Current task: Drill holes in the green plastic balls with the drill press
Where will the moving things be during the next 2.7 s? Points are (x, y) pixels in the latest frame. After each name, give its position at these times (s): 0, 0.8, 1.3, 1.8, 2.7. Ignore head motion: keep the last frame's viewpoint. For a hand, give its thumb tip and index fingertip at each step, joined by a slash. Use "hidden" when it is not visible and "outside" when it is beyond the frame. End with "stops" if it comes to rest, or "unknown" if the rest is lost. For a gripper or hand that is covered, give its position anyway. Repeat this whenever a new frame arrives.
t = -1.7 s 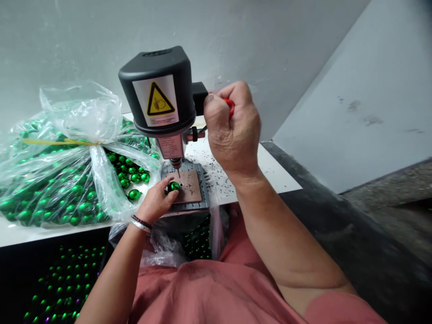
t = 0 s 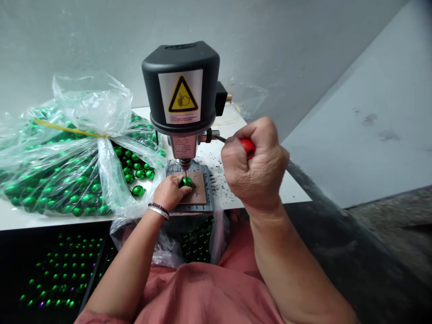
shiny green plastic ball: (187, 183) (187, 183) (187, 183) (192, 225) hidden
drill press lever with red knob: (246, 147) (238, 172) (247, 151) (252, 125) (252, 127)
left hand: (190, 188)/(184, 186) (189, 188)/(184, 186) (189, 189)/(185, 182) (187, 202)/(185, 193) (187, 191)/(180, 180)
right hand: (235, 142)/(238, 149) (225, 166)/(226, 165) (233, 145)/(232, 152) (238, 114)/(237, 129) (237, 116)/(240, 128)

